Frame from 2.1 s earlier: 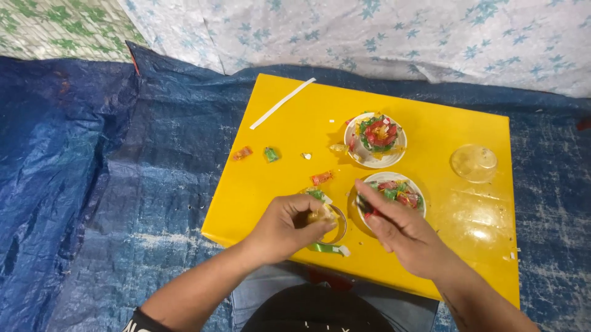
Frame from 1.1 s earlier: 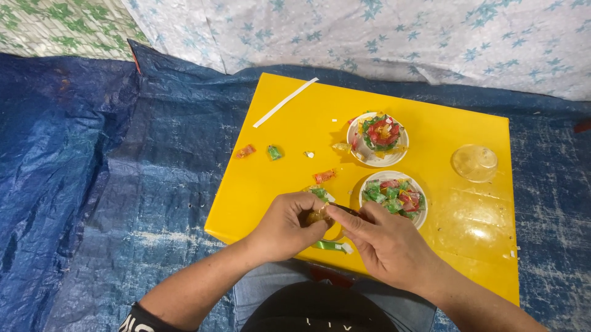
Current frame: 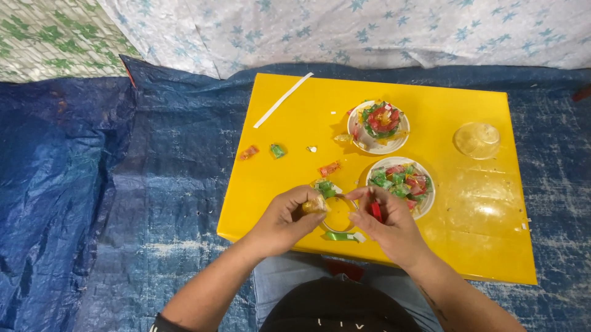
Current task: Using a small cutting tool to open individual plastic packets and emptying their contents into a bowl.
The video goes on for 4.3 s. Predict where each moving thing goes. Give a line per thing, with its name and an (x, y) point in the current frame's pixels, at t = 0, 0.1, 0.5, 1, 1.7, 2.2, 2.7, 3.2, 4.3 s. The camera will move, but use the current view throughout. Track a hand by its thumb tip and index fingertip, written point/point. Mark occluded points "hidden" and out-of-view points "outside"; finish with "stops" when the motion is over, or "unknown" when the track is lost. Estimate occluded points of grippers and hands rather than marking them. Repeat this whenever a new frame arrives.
red-handled snips: (376, 209) (372, 205) (355, 206) (362, 211) (404, 163) (399, 158) (383, 163) (387, 161) (364, 157)
small yellow plastic packet: (314, 207) (311, 209) (311, 211) (326, 211) (358, 157) (362, 148) (349, 142) (354, 135) (345, 136)
left hand: (321, 215)/(326, 212) (320, 218)/(324, 219) (313, 221)/(320, 221) (328, 220)/(324, 224) (346, 170)/(346, 162) (356, 159)/(361, 165) (347, 157)/(351, 154) (352, 152)/(356, 147) (348, 152)/(352, 155)
right hand: (353, 217)/(349, 196) (346, 212)/(345, 186) (326, 212)/(327, 182) (337, 210)/(341, 184) (375, 158)/(384, 140) (374, 157)/(376, 143) (388, 161)/(376, 135) (379, 168)/(377, 149) (365, 169)/(356, 132)

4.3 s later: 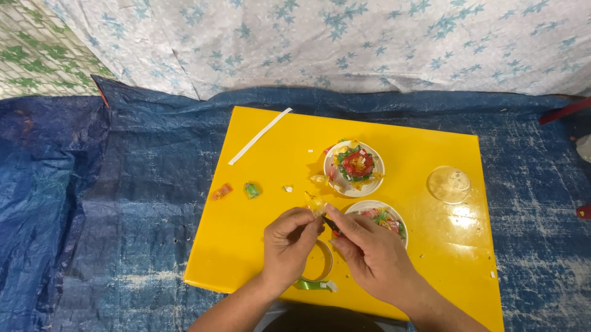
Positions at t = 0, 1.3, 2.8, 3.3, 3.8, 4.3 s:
red-handled snips: (336, 230) (339, 242) (327, 248) (359, 230) (349, 270) (366, 232)
small yellow plastic packet: (317, 205) (306, 221) (298, 218) (311, 224) (312, 239) (315, 234)
left hand: (320, 221)/(324, 225) (310, 235)/(310, 236) (300, 233)/(303, 229) (307, 237)/(313, 230) (314, 245)/(324, 233) (319, 246)/(323, 228)
right hand: (337, 241)/(328, 205) (342, 248)/(329, 212) (321, 258)/(309, 217) (326, 234)/(351, 180) (329, 242)/(322, 237) (335, 234)/(335, 210)

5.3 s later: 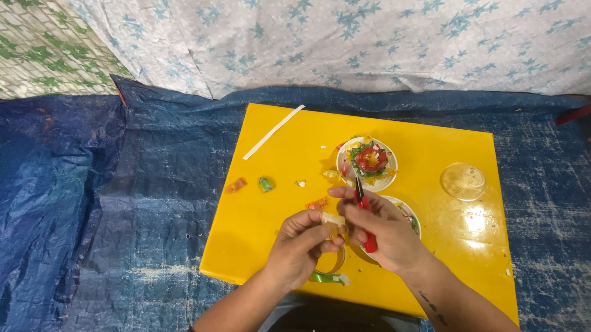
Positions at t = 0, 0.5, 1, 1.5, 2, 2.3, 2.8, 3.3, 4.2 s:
red-handled snips: (364, 207) (349, 229) (341, 228) (339, 228) (335, 229) (343, 230) (346, 236) (335, 231) (334, 231)
small yellow plastic packet: (332, 224) (326, 215) (321, 215) (321, 216) (319, 219) stops
left hand: (331, 228)/(336, 221) (324, 222)/(324, 209) (318, 221)/(320, 210) (317, 220)/(323, 211) (320, 224)/(321, 216) (321, 226)/(322, 222) (315, 225)/(316, 217) (316, 222)/(319, 206) (322, 230)/(323, 217)
right hand: (349, 209)/(332, 195) (347, 238)/(338, 211) (341, 237)/(326, 204) (341, 238)/(326, 205) (339, 236)/(323, 206) (345, 232)/(324, 212) (349, 242)/(334, 204) (336, 241)/(324, 206) (338, 238)/(323, 208)

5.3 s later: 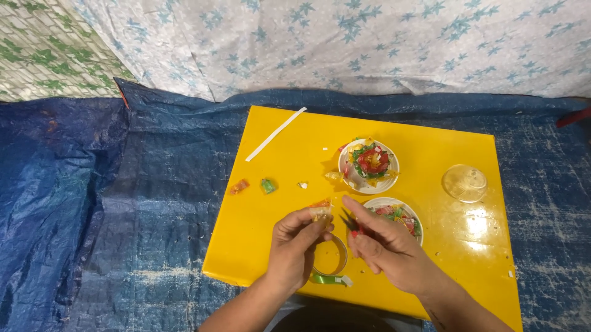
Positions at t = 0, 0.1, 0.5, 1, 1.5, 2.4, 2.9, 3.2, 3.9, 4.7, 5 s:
red-handled snips: (356, 232) (353, 236) (344, 231) (339, 231) (354, 247) (351, 237) (352, 239) (351, 238) (344, 234) (354, 240) (351, 236)
left hand: (323, 224)/(325, 210) (322, 223)/(323, 210) (325, 228)/(324, 212) (320, 223)/(325, 215) (323, 228)/(324, 223) (321, 226)/(328, 219) (316, 223)/(324, 215) (320, 227)/(327, 216) (327, 226)/(336, 222) stops
right hand: (361, 240)/(348, 200) (350, 243)/(340, 206) (340, 238)/(327, 205) (340, 238)/(327, 206) (349, 235)/(326, 214) (344, 242)/(325, 208) (344, 247)/(339, 212) (343, 245)/(334, 210) (345, 240)/(330, 213) (355, 246)/(336, 213) (349, 243)/(333, 213)

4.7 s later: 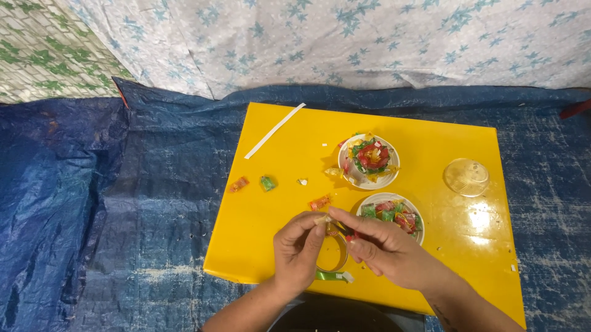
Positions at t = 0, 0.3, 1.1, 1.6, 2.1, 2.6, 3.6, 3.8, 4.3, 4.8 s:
red-handled snips: (352, 237) (349, 233) (361, 252) (352, 237) (346, 238) (344, 235) (363, 243) (385, 221) (348, 237) (350, 229)
left hand: (322, 227)/(328, 219) (326, 228)/(331, 220) (322, 231)/(327, 225) (316, 222)/(322, 217) (310, 218)/(314, 209) (321, 224)/(324, 216) (322, 228)/(325, 218) (324, 235)/(327, 226) (326, 229)/(327, 220) (334, 227)/(336, 219)
right hand: (353, 244)/(333, 210) (346, 240)/(330, 211) (352, 236)/(330, 211) (345, 243)/(341, 199) (334, 246)/(333, 203) (339, 237)/(330, 206) (357, 227)/(331, 208) (380, 204)/(359, 181) (347, 242)/(330, 204) (348, 234)/(336, 208)

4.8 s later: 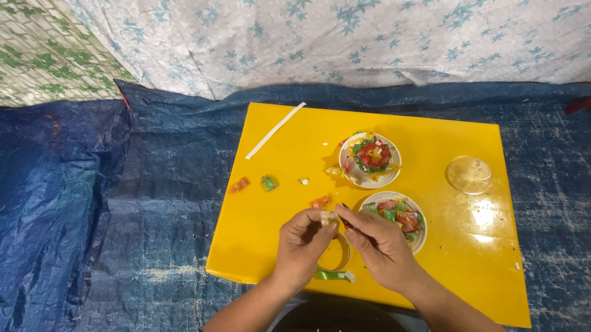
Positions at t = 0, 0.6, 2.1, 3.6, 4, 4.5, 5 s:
red-handled snips: (351, 228) hidden (351, 234) (357, 238) (354, 238) (368, 231) (360, 242)
right hand: (349, 233)/(337, 207) (355, 227)/(350, 204) (354, 243)/(340, 214) (361, 239)/(332, 218) (357, 246)/(332, 220) (371, 242)/(352, 208) (359, 248)/(334, 218)

